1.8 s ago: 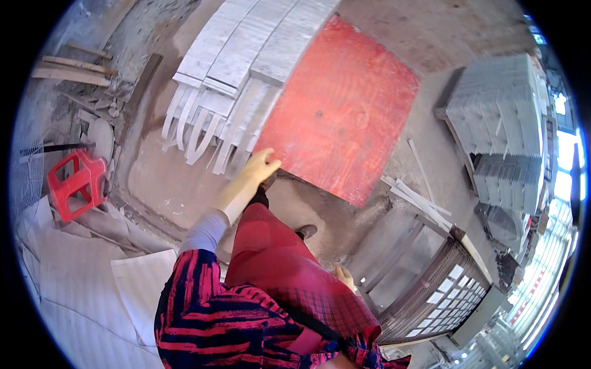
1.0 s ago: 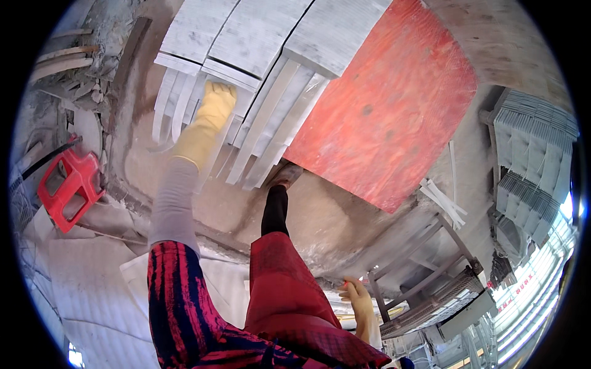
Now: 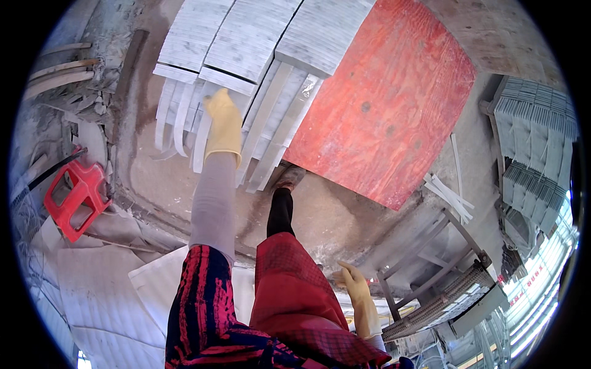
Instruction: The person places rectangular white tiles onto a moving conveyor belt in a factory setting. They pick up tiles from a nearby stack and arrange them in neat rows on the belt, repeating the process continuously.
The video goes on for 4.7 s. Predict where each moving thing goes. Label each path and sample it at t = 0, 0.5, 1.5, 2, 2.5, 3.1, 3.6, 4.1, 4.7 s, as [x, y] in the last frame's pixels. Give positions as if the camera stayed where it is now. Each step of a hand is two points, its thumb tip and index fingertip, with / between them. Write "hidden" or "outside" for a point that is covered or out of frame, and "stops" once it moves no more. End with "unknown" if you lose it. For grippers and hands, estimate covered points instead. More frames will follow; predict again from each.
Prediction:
small stack of white marble tiles: [226, 93] [225, 91] [228, 82] [268, 125] [355, 304] [392, 344] [427, 339] [446, 330] [445, 331]
white marble tile: hidden hidden hidden hidden hidden hidden hidden [434, 345] [442, 326]
left hand: [224, 87]/[212, 94] [231, 91]/[220, 67] [223, 87]/[241, 61] [251, 143]/[246, 119] [353, 302]/[359, 293] [394, 345]/[391, 334] [431, 336]/[425, 331] [453, 330]/[449, 319] [453, 336]/[451, 320]
right hand: [344, 268]/[340, 263] [346, 263]/[342, 257] [345, 249]/[341, 244] [347, 255]/[343, 248] [360, 310]/[349, 291] [389, 349]/[389, 334] [423, 342]/[422, 335] [429, 340]/[428, 334] [442, 320]/[438, 315]

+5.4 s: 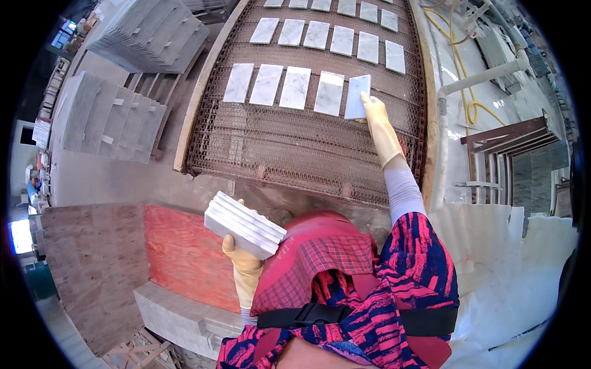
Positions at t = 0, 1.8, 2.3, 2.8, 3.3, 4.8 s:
small stack of white marble tiles: [244, 226] [268, 191] [262, 190] hidden hidden hidden
white marble tile: hidden hidden hidden [260, 168] [222, 144] [220, 139]
white marble tile: hidden hidden hidden [225, 205] [205, 238] [239, 211]
left hand: [222, 237]/[237, 202] [248, 202]/[277, 170] [242, 191]/[266, 184] [210, 201]/[224, 187] [192, 237]/[198, 223] [225, 205]/[241, 193]
right hand: [361, 92]/[359, 99] [280, 198]/[276, 183] [260, 189]/[261, 181] [263, 159]/[263, 161] [225, 133]/[228, 135] [293, 151]/[297, 150]

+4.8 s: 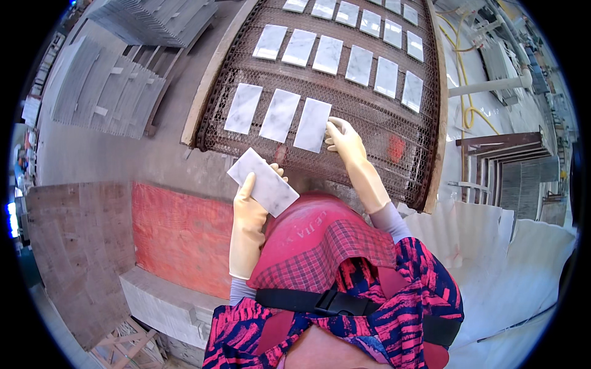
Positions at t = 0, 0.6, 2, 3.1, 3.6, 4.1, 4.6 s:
white marble tile: [263, 182] [338, 136] [345, 128] [345, 128] [345, 128] hidden hidden
left hand: [249, 174]/[266, 163] [244, 128]/[235, 124] [267, 191]/[254, 180] [251, 307]/[258, 304] [249, 319]/[251, 313] [228, 327]/[229, 324] [232, 334]/[231, 336]
right hand: [324, 125]/[323, 125] [341, 135]/[338, 138] [361, 138]/[362, 130] [257, 287]/[251, 276] [315, 263]/[321, 258] [285, 289]/[293, 283] [285, 313]/[282, 304]

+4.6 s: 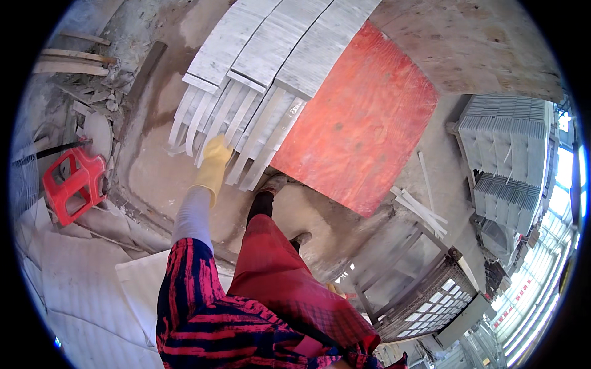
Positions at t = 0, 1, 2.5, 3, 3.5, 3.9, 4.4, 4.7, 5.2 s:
thick stack of white marble tiles: [294, 88] [294, 88] [297, 89] [300, 108] [296, 114] [326, 248] [384, 332] [386, 344] [407, 338]
left hand: [231, 145]/[223, 136] [296, 85]/[308, 72] [286, 97]/[314, 82] [290, 117]/[308, 92] [292, 131]/[296, 95] [328, 253]/[335, 240] [388, 340]/[382, 325] [391, 342]/[385, 327] [415, 334]/[406, 327]
right hand: [324, 291]/[327, 283] [316, 268]/[312, 266] [309, 256]/[304, 254] [311, 261]/[306, 258] [310, 257]/[305, 254] [328, 267]/[316, 261] [382, 344]/[375, 330] [384, 360]/[381, 348] [403, 350]/[399, 342]

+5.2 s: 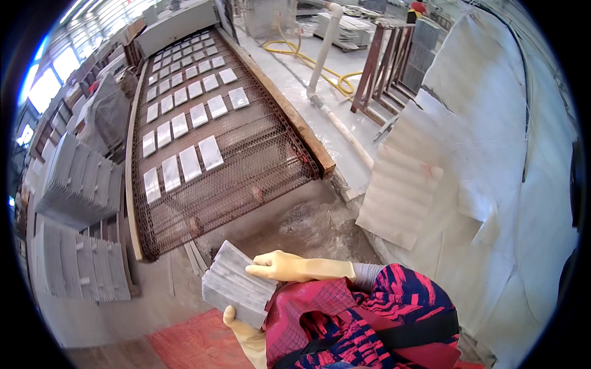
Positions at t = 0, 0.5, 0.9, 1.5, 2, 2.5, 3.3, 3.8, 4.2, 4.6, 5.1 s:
thick stack of white marble tiles: [238, 284] [211, 249] [206, 228] [209, 233] [204, 216] [212, 211] [212, 220] [210, 227] [202, 221] [196, 237] [182, 280]
white marble tile: hidden [234, 180] [237, 138] [234, 138] [230, 135] stops
white marble tile: hidden hidden hidden hidden hidden [225, 177] [247, 132] [250, 126] stops
white marble tile: hidden hidden hidden hidden hidden hidden hidden hidden hidden [213, 210] [171, 230]
left hand: [226, 310]/[237, 285] [197, 261]/[210, 248] [190, 237]/[206, 230] [193, 245]/[209, 235] [192, 232]/[209, 220] [202, 217]/[215, 208] [201, 226]/[211, 222] [199, 234]/[208, 228] [190, 228]/[204, 219] [189, 242]/[198, 232] [175, 289]/[177, 272]
right hand: [251, 270]/[255, 273] [237, 177]/[245, 184] [238, 135]/[243, 144] [238, 138]/[246, 141] [208, 199]/[217, 210] [231, 171]/[239, 182] [248, 131]/[256, 140] [251, 123]/[259, 131] [223, 175]/[232, 184] [206, 202]/[212, 210] [167, 225]/[170, 232]

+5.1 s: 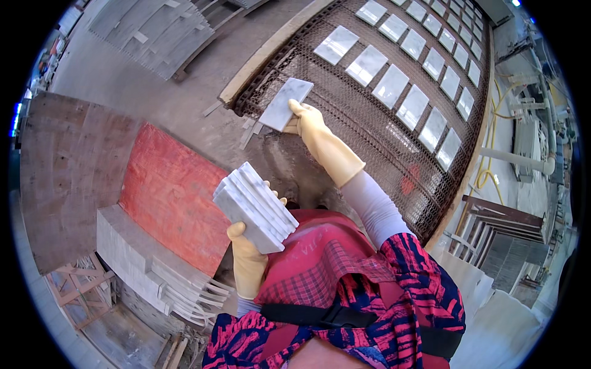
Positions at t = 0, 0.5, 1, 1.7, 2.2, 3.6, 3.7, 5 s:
thick stack of white marble tiles: [255, 208] [245, 201] [251, 191] [275, 186] [279, 181] [308, 166] [308, 166] [343, 163]
white marble tile: hidden hidden [318, 134] [325, 114] stops
white marble tile: hidden hidden hidden hidden [351, 143] [360, 132] stops
left hand: [241, 224]/[253, 179] [231, 217]/[254, 172] [239, 199]/[263, 173] [263, 199]/[286, 161] [272, 190]/[287, 158] [306, 173]/[313, 164] [305, 174]/[312, 165] [341, 158]/[355, 151]
right hand: [292, 101]/[284, 107] [267, 176]/[271, 178] [325, 128]/[319, 136] [298, 172]/[295, 180] [360, 137]/[351, 145] [390, 154]/[382, 161] [388, 154]/[381, 161] [413, 175]/[404, 179]

